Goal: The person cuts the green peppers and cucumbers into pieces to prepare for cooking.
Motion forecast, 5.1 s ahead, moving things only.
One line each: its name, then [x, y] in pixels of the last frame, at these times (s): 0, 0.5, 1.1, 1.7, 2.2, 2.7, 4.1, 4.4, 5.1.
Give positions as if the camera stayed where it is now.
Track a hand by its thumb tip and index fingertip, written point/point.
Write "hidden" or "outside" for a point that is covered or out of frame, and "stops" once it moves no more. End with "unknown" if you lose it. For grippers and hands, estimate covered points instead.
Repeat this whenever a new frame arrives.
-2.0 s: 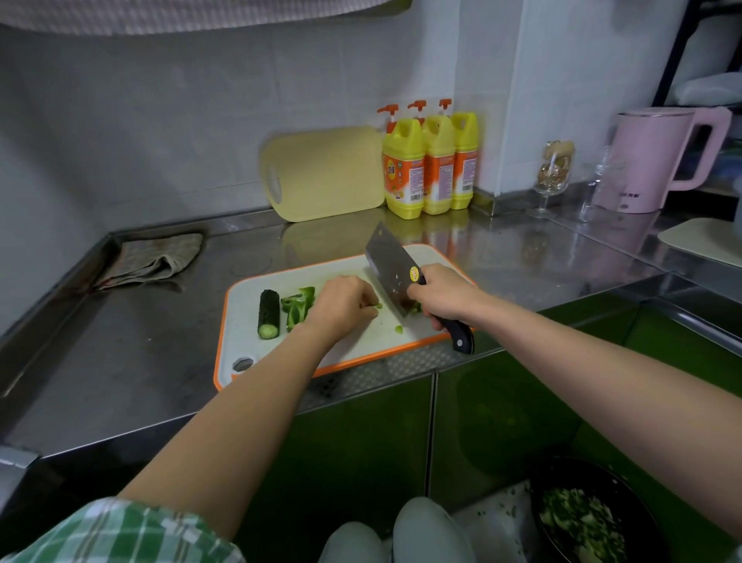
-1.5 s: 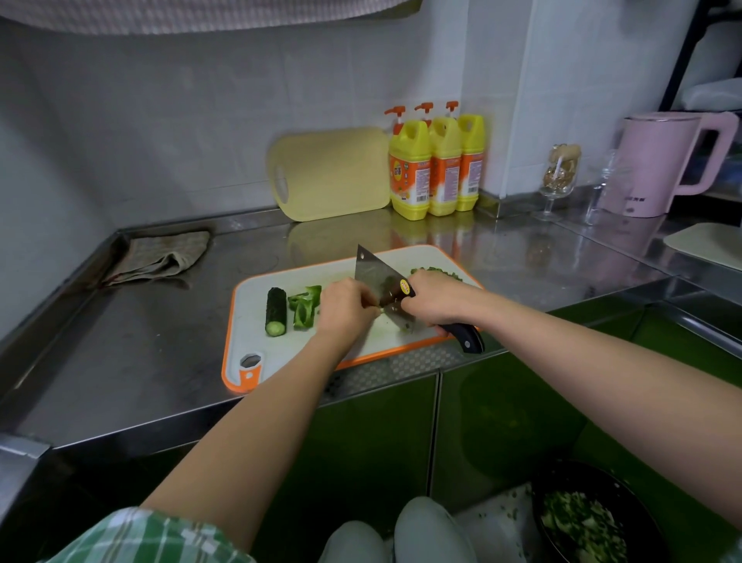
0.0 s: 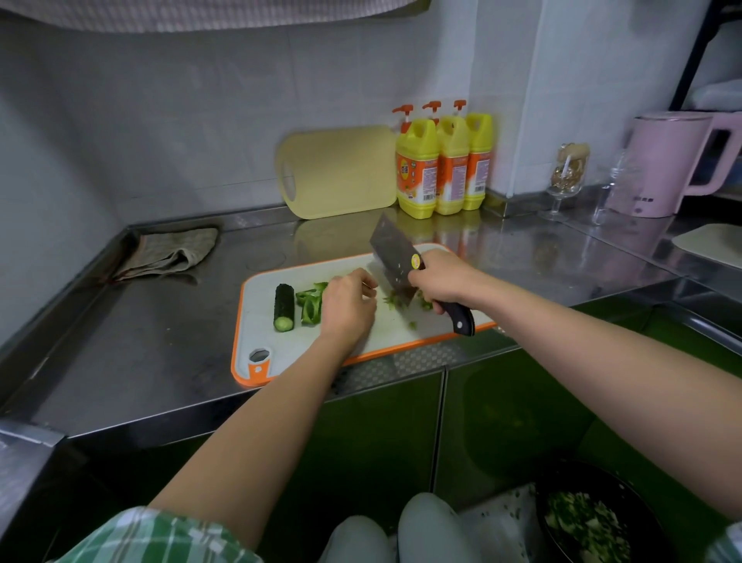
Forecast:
cleaver with black handle: [403, 263] [435, 280] [408, 270] [384, 288] [400, 280] [397, 284] [392, 284] stops
bunch of green pepper strips: [314, 298] [314, 298] [340, 298] [346, 299] [375, 307] stops
left hand: [371, 299]/[375, 290] [374, 300]/[380, 292] [333, 297]/[331, 286] [347, 296]/[340, 288] [373, 314]/[376, 293] [382, 303]/[372, 295] stops
right hand: [418, 276]/[415, 283] [452, 293]/[448, 300] [424, 285]/[425, 291] [399, 300]/[402, 306] [414, 295]/[413, 303] [416, 294]/[419, 300] [413, 294]/[413, 301] [409, 292]/[409, 301] [408, 297]/[407, 302]

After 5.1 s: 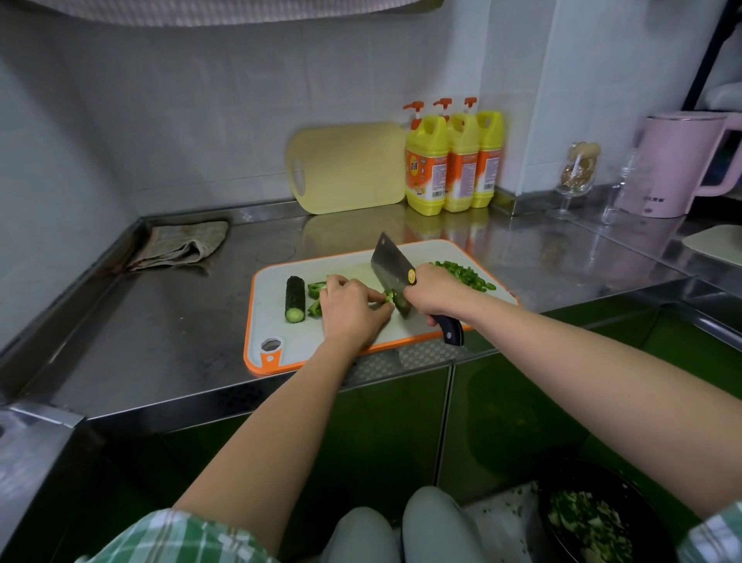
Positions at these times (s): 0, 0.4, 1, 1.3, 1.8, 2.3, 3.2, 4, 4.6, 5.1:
cleaver with black handle: [401, 276] [403, 277] [395, 281] [411, 242] [438, 257] [416, 267] [406, 280] [404, 284] [400, 276] [397, 265]
left hand: [391, 297]/[383, 293] [391, 298]/[382, 294] [392, 299]/[384, 295] [395, 300]/[384, 292] [393, 303]/[410, 285] [401, 306]/[386, 284] [396, 302]/[388, 298] [391, 299]/[388, 296] [384, 302]/[383, 310] [386, 302]/[386, 301]
right hand: [418, 291]/[416, 296] [419, 286]/[420, 293] [413, 295]/[414, 301] [420, 261]/[420, 268] [448, 273]/[449, 281] [435, 282]/[435, 288] [426, 287]/[428, 295] [432, 293]/[430, 304] [421, 286]/[423, 295] [409, 282]/[413, 288]

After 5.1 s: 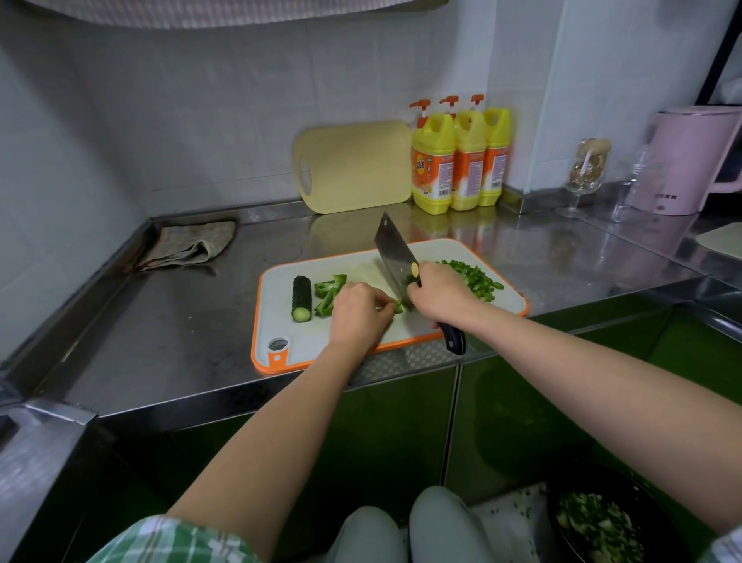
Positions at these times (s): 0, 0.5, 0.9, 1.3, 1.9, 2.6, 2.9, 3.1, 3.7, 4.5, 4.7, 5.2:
cleaver with black handle: [403, 265] [403, 279] [400, 268] [400, 278] [401, 260] [442, 249] [402, 291] [433, 281] [407, 281] [406, 270] [403, 286] [409, 276]
thin green pepper strip: hidden hidden hidden hidden hidden [396, 271] [366, 279] [393, 295] [402, 305] [396, 305] stops
left hand: [393, 302]/[392, 300] [391, 300]/[391, 301] [391, 301]/[388, 301] [386, 300]/[385, 304] [384, 297]/[384, 298] [395, 279]/[392, 274] [361, 277]/[358, 275] [393, 291]/[387, 285] [388, 300]/[386, 304] stops
right hand: [415, 281]/[419, 288] [426, 292]/[425, 299] [414, 282]/[417, 288] [424, 289]/[427, 300] [413, 277]/[412, 286] [454, 267]/[453, 272] [421, 302]/[421, 312] [450, 295]/[446, 304] [431, 297]/[432, 305] [426, 285]/[425, 291] [427, 296]/[428, 306] [428, 289]/[429, 297]

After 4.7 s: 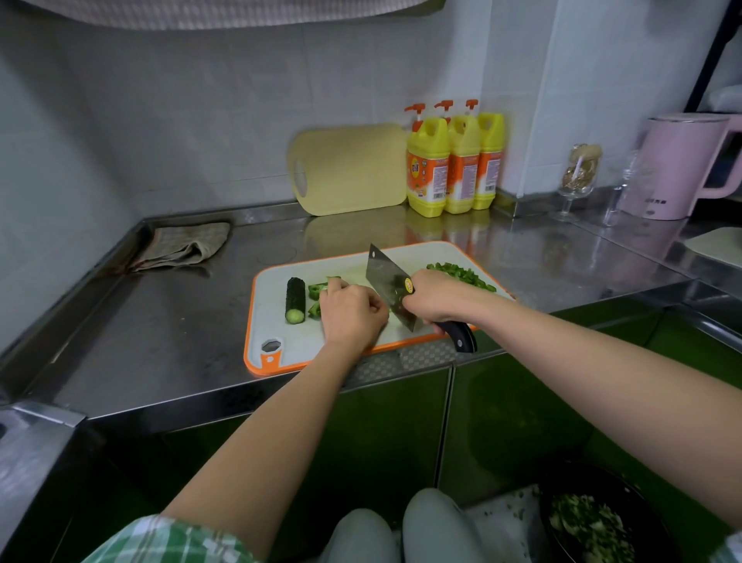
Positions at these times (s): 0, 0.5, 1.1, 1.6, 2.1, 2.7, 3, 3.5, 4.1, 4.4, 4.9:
cleaver with black handle: [397, 288] [402, 278] [418, 270] [446, 279] [376, 281] [351, 285] [350, 283] [363, 281] [389, 301] [401, 287] [401, 288]
bunch of green pepper strips: hidden hidden hidden [319, 305] [319, 305] hidden hidden hidden [346, 303] stops
left hand: [376, 302]/[378, 307] [381, 300]/[378, 306] [380, 295]/[384, 293] [376, 289]/[378, 285] [370, 274]/[381, 290] [332, 277]/[348, 288] [328, 275]/[343, 288] [343, 268]/[355, 283] [326, 299]/[329, 291] [326, 303]/[329, 291] [324, 306]/[329, 305]
right hand: [420, 298]/[421, 308] [421, 291]/[422, 299] [435, 287]/[430, 292] [460, 289]/[457, 294] [385, 295]/[394, 297] [369, 287]/[366, 278] [376, 285]/[375, 270] [379, 286]/[382, 281] [406, 302]/[408, 314] [420, 298]/[416, 308] [428, 296]/[426, 308]

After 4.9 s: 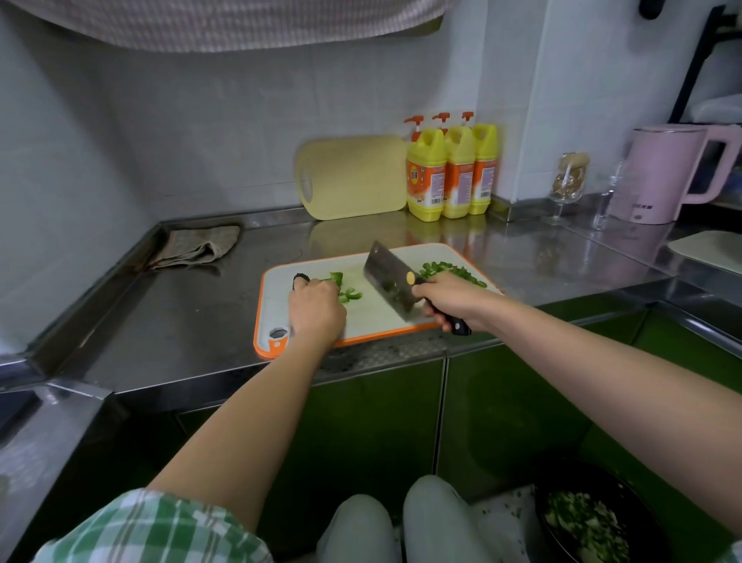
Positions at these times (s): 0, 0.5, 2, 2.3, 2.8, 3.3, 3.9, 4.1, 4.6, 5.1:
bunch of green pepper strips: [349, 295] [363, 300] [372, 301] [382, 298] stops
left hand: [327, 299]/[332, 298] [355, 297]/[363, 292] [356, 286]/[361, 286] [370, 291]/[385, 282] [387, 297]/[384, 299] [382, 295]/[380, 296] [374, 298]/[378, 302] stops

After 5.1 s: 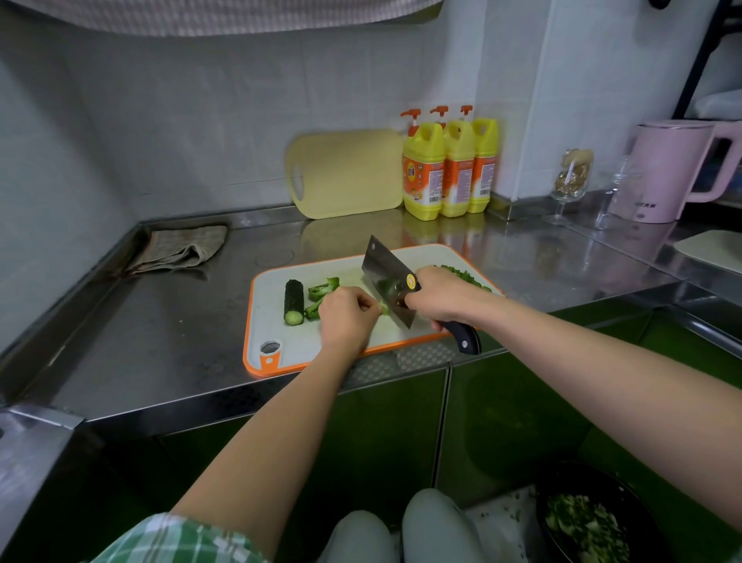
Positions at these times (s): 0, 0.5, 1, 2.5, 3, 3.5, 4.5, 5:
left hand: [374, 307]/[373, 312] [373, 307]/[375, 312] [370, 306]/[372, 307] [369, 297]/[368, 304] [369, 298]/[364, 307] [360, 297]/[364, 284] [332, 297]/[311, 277] [320, 296]/[321, 297]
right hand: [419, 295]/[419, 300] [413, 302]/[412, 310] [415, 290]/[410, 294] [417, 299]/[416, 303] [415, 298]/[414, 306] [401, 299]/[397, 306] [418, 293]/[419, 297] [426, 294]/[423, 297]

